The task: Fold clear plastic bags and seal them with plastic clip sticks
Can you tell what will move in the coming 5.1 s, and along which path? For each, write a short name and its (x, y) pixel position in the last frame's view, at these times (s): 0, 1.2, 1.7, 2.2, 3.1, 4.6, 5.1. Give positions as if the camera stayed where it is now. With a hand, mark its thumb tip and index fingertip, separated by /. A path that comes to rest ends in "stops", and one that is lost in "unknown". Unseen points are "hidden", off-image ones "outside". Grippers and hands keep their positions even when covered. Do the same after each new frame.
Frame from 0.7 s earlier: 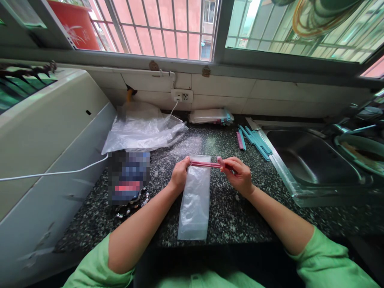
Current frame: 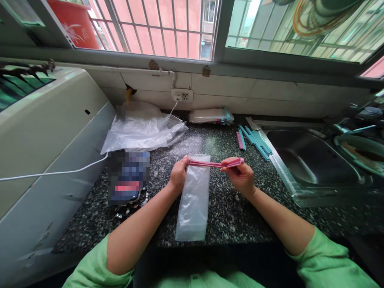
pink sealing clip stick: (216, 164) (226, 163) (225, 161) (224, 161) (224, 165) (230, 165) (227, 169)
long folded translucent plastic bag: (194, 200) (192, 200) (192, 200) (192, 200) (193, 199) (198, 191) (198, 194)
right hand: (223, 168)/(223, 166) (227, 165)/(225, 160) (228, 163)/(225, 159) (228, 162)/(227, 158) (221, 167)/(221, 164) (222, 165)/(223, 164) (219, 169)/(220, 167)

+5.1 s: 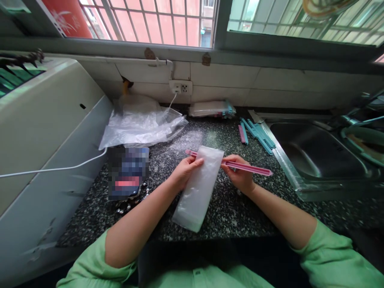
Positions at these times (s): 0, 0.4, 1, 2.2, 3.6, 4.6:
pink sealing clip stick: (229, 164) (225, 160) (216, 158) (203, 154) (208, 155) (215, 152)
long folded translucent plastic bag: (199, 189) (197, 188) (197, 189) (203, 189) (201, 187) (208, 183)
left hand: (206, 160)/(205, 161) (202, 157)/(201, 160) (202, 159)/(201, 161) (203, 159)/(202, 162) (205, 158)/(201, 166) (212, 170)/(210, 171)
right hand: (221, 164)/(221, 162) (221, 164)/(220, 161) (222, 164)/(218, 160) (222, 162)/(214, 155) (220, 161)/(222, 163) (227, 157)/(228, 159)

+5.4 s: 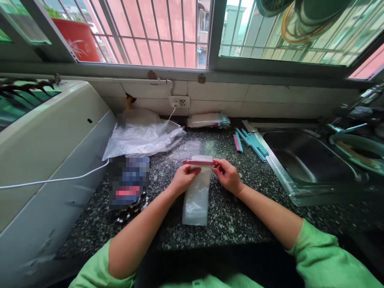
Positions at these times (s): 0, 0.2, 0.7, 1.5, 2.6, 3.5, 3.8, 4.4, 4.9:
pink sealing clip stick: (199, 162) (199, 164) (216, 133) (221, 114) (217, 118) stops
long folded translucent plastic bag: (197, 192) (194, 193) (206, 148) (207, 115) (202, 118) stops
small clear plastic bag: hidden hidden hidden hidden hidden hidden hidden (166, 139) (205, 169)
left hand: (202, 169)/(200, 172) (202, 171)/(201, 171) (197, 156)/(196, 155) (199, 127)/(190, 117) (152, 145)/(153, 143) (153, 140)/(155, 135) (151, 142)/(145, 134) (165, 133)/(165, 136) (203, 174)/(201, 178)
right hand: (214, 169)/(212, 161) (212, 168)/(210, 165) (222, 142)/(222, 141) (219, 122)/(222, 124) (160, 135)/(159, 135) (174, 140)/(175, 141) (177, 144)/(175, 143) (192, 156)/(189, 156) (211, 168)/(210, 165)

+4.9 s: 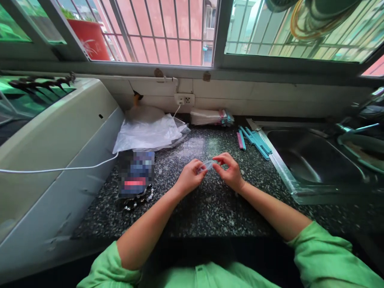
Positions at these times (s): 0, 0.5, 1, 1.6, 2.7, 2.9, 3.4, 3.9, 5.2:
left hand: (206, 169)/(204, 173) (204, 166)/(201, 163) (200, 164)/(201, 167) (198, 163)/(197, 167) (199, 169)/(198, 171) (196, 168)/(197, 169) (196, 161)/(198, 163) (199, 166)/(198, 167) (200, 165)/(198, 167)
right hand: (214, 163)/(213, 161) (212, 164)/(212, 165) (214, 165)/(215, 165) (220, 163)/(221, 165) (219, 168)/(219, 172) (220, 168)/(218, 171) (221, 167)/(220, 170) (222, 165)/(221, 167) (220, 163)/(222, 166)

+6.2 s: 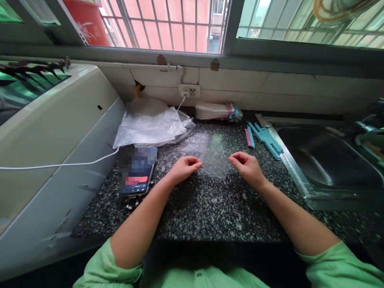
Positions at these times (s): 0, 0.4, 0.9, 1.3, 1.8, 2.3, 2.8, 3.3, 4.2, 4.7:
small clear plastic bag: (215, 160) (211, 164) (212, 183) (212, 185) (211, 182) (216, 174) (209, 187) (210, 189) (208, 186) (206, 183)
left hand: (205, 164)/(200, 169) (203, 159)/(198, 164) (211, 170)/(206, 173) (210, 172)/(209, 174) (210, 172)/(208, 176) (211, 174)/(205, 179) (212, 169)/(208, 173) (214, 171)/(210, 175) (215, 172)/(210, 173) (213, 169)/(209, 172)
right hand: (229, 158)/(229, 161) (224, 164)/(225, 167) (220, 171)/(220, 171) (220, 172)/(222, 175) (220, 171)/(220, 172) (224, 163)/(226, 167) (217, 174)/(217, 176) (218, 174)/(218, 177) (218, 173)/(220, 176) (220, 172)/(221, 175)

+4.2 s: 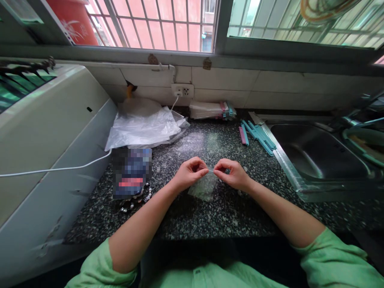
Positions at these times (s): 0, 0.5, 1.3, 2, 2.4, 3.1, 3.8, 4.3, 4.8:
small clear plastic bag: (203, 185) (202, 181) (201, 183) (209, 171) (209, 172) (211, 171) (214, 166) stops
right hand: (213, 171)/(215, 175) (215, 170)/(216, 174) (214, 171)/(215, 175) (220, 163)/(221, 167) (220, 164)/(221, 168) (221, 163)/(221, 166) (224, 158)/(225, 160) (225, 155)/(225, 158) (225, 154)/(228, 159)

